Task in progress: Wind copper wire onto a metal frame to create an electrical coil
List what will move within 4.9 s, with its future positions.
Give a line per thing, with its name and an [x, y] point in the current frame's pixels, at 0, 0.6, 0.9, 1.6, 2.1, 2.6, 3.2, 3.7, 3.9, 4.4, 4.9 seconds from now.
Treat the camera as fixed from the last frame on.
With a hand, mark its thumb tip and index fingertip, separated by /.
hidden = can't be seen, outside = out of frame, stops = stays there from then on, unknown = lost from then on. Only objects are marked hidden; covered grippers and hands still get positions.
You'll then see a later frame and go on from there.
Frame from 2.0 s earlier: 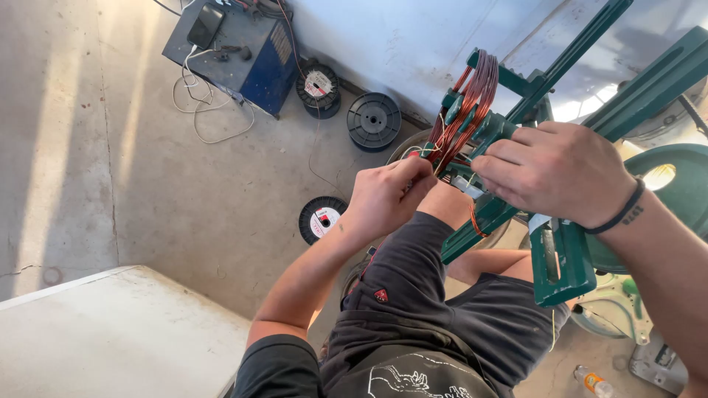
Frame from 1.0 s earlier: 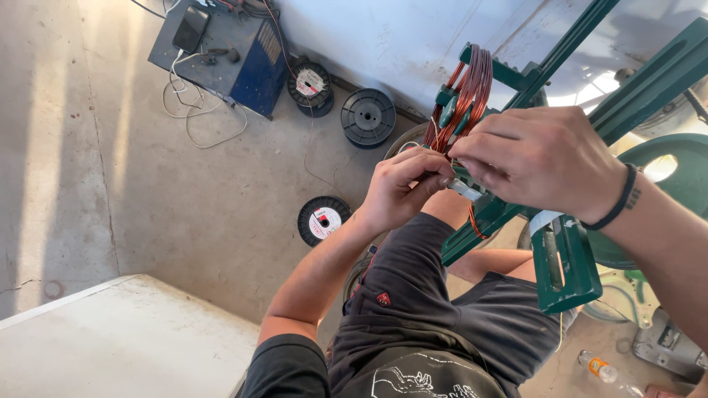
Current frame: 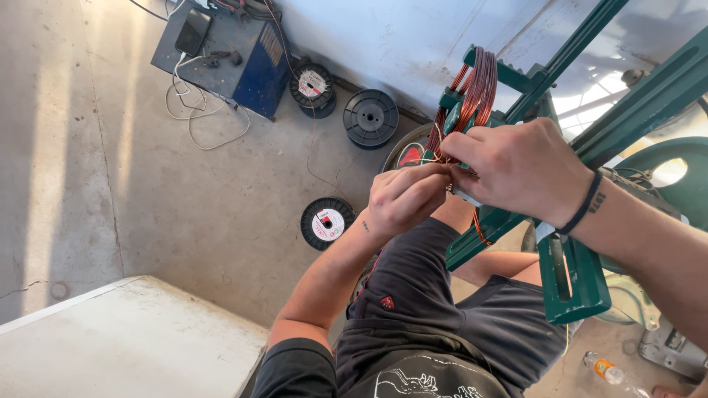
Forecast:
short pale tie string: [448, 166] [447, 168] [447, 173] [451, 175] [461, 158] [456, 165] [456, 168] [451, 167] [449, 166] [439, 163] [452, 170]
left hand: [440, 180]/[445, 179] [444, 193]/[448, 188] [445, 186]/[448, 186] [433, 178]/[443, 176] [431, 182]/[447, 185] [450, 167]/[441, 147] [444, 172]/[448, 172] [440, 172]/[447, 176] [437, 170]/[446, 175] [425, 179]/[443, 176] [431, 181]/[452, 179]
right hand: [454, 161]/[460, 156] [451, 169]/[453, 160] [451, 170]/[451, 166] [459, 172]/[469, 173] [476, 140]/[485, 146] [473, 166]/[485, 178] [467, 167]/[464, 152] [463, 162]/[470, 164] [456, 162]/[469, 168] [441, 159]/[444, 159] [461, 172]/[474, 170]

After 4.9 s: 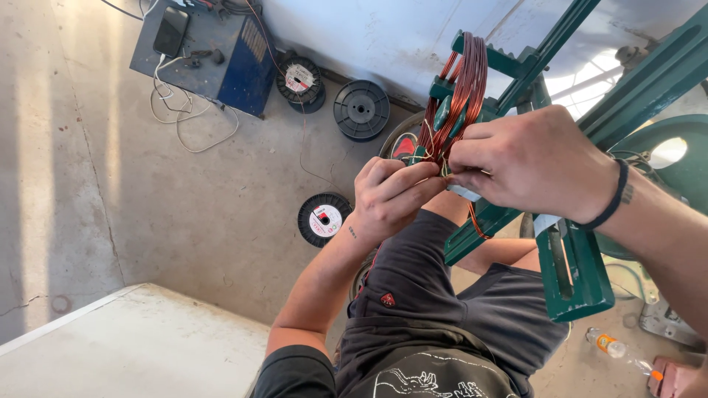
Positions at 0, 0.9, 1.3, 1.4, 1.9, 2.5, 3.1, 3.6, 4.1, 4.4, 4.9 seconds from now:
green winding frame with copper coils: [509, 106] [520, 166] [627, 221] [578, 201] [526, 183] [531, 193] stops
short pale tie string: hidden [558, 317] [558, 317] [558, 317] [554, 303] [537, 291] [487, 252] [510, 282] [506, 269] stops
left hand: [424, 183]/[445, 179] [463, 246]/[478, 246] [492, 299]/[498, 281] [447, 270]/[454, 266] [463, 281]/[467, 269] [487, 297]/[491, 289] [487, 223]/[485, 225] [517, 283]/[519, 283] [514, 272]/[514, 273] [518, 267]/[519, 274] [513, 272]/[515, 278]
right hand: [455, 170]/[468, 168] [654, 289]/[657, 286] [611, 318]/[610, 316] [588, 316]/[589, 310] [559, 316]/[567, 308] [539, 300]/[543, 296] [492, 282]/[494, 282] [516, 284]/[511, 289] [510, 267]/[507, 273] [513, 268]/[513, 270] [513, 264]/[505, 283]

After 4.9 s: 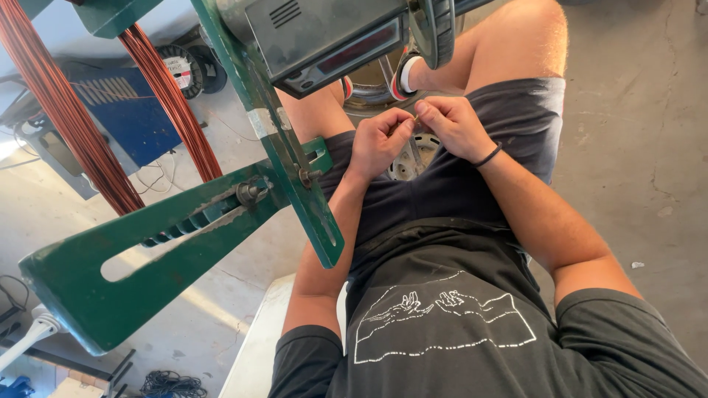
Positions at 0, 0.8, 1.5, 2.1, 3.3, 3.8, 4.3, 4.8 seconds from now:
short pale tie string: hidden hidden hidden hidden [429, 175] [400, 154] [392, 179] [404, 166]
short pale tie string: [416, 117] [410, 107] [411, 108] [422, 100] [431, 134] [465, 148] [478, 144] [489, 129]
left hand: [412, 122]/[418, 127] [404, 110]/[413, 111] [405, 113]/[411, 109] [411, 114]/[414, 111] [433, 229]/[435, 229] [449, 199]/[453, 153] [389, 177]/[391, 185] [365, 172]/[407, 165]
right hand: [417, 104]/[426, 130] [414, 111]/[415, 106] [411, 109]/[413, 109] [414, 110]/[416, 112] [438, 84]/[436, 87] [480, 150]/[484, 153] [532, 133]/[532, 136] [414, 193]/[409, 142]

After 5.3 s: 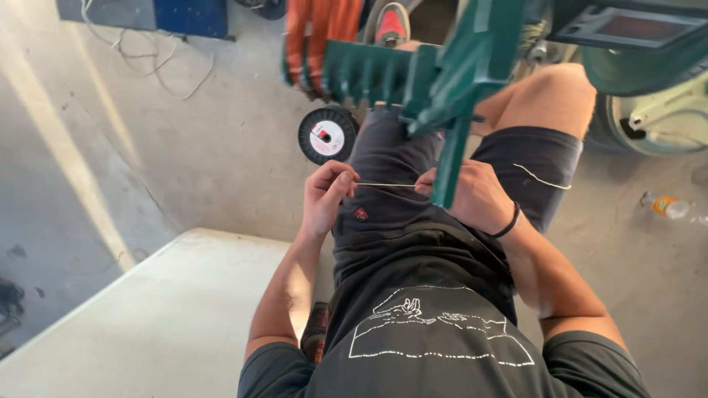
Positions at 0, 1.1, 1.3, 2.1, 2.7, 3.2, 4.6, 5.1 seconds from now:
green winding frame with copper coils: [442, 61] [465, 28] [434, 12] stops
short pale tie string: [385, 185] hidden hidden hidden [304, 104] [306, 95] [291, 108] [295, 112]
left hand: [348, 175]/[356, 177] [292, 85]/[301, 82] [296, 86]/[287, 91] [295, 110]/[304, 86] [278, 84]/[305, 86] [278, 83]/[303, 82] [284, 139]/[320, 116] [284, 127]/[302, 121]
right hand: [418, 186]/[424, 185] [468, 190]/[488, 174] [471, 232]/[470, 198] [335, 128]/[298, 95] [320, 118]/[318, 117] [307, 93]/[329, 101] [299, 124]/[283, 100] [298, 114]/[309, 101]

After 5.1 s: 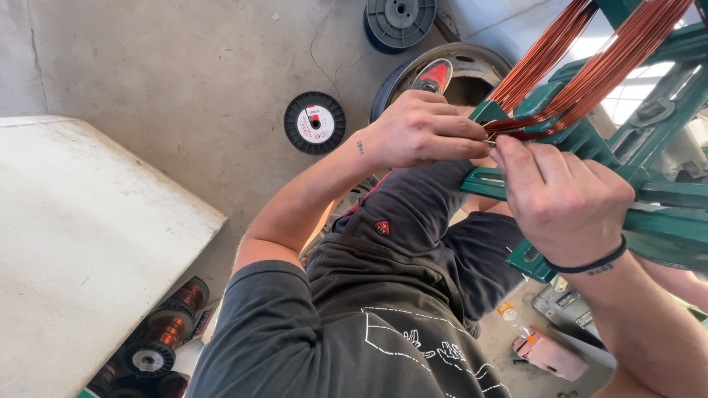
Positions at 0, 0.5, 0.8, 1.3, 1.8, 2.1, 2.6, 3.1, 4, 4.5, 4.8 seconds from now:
short pale tie string: [490, 139] [484, 132] [482, 132] [487, 130] [491, 128] [495, 130] [497, 126] [505, 139] [504, 126] [496, 126] [494, 124]
left hand: [477, 146]/[485, 148] [466, 150]/[478, 148] [458, 147]/[476, 148] [454, 154]/[480, 151] [481, 103]/[476, 102] [477, 119]/[473, 119] [481, 99]/[477, 98] [500, 143]/[493, 140] [472, 150]/[489, 152] [482, 143]/[477, 136] [475, 126]/[466, 135]
right hand: [491, 143]/[508, 139] [490, 134]/[509, 158] [501, 125]/[513, 164] [507, 129]/[512, 167] [517, 148]/[526, 183] [516, 153]/[534, 174] [521, 156]/[530, 183] [511, 166]/[523, 172] [486, 168]/[503, 139] [499, 136]/[514, 145] [502, 131]/[513, 136]

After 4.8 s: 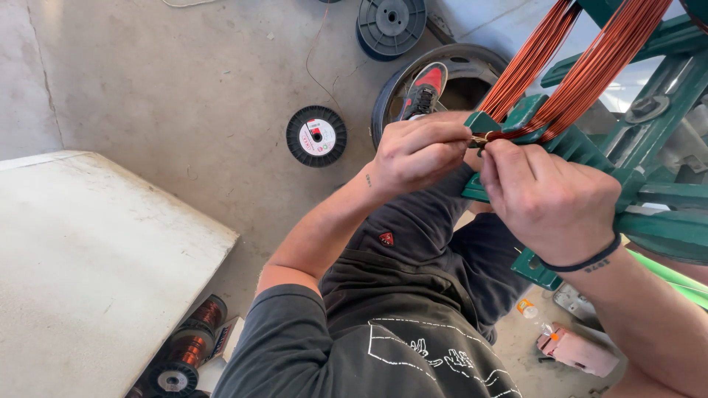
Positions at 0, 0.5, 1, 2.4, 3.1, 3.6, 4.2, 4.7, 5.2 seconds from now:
short pale tie string: hidden hidden hidden [533, 285] [508, 230] [476, 158] [478, 156] [473, 145] [477, 166]
left hand: [463, 144]/[456, 152] [466, 151]/[457, 163] [468, 144]/[459, 142] [551, 301]/[561, 291] [485, 246]/[482, 249] [478, 174]/[483, 174] [489, 144]/[486, 147] [490, 144]/[488, 144] [511, 197]/[500, 193]
right hand: [490, 147]/[502, 150] [489, 143]/[488, 142] [513, 169]/[517, 186] [548, 295]/[552, 299] [501, 247]/[507, 250] [456, 239]/[455, 232] [487, 181]/[496, 142] [508, 150]/[491, 155] [496, 195]/[487, 185]

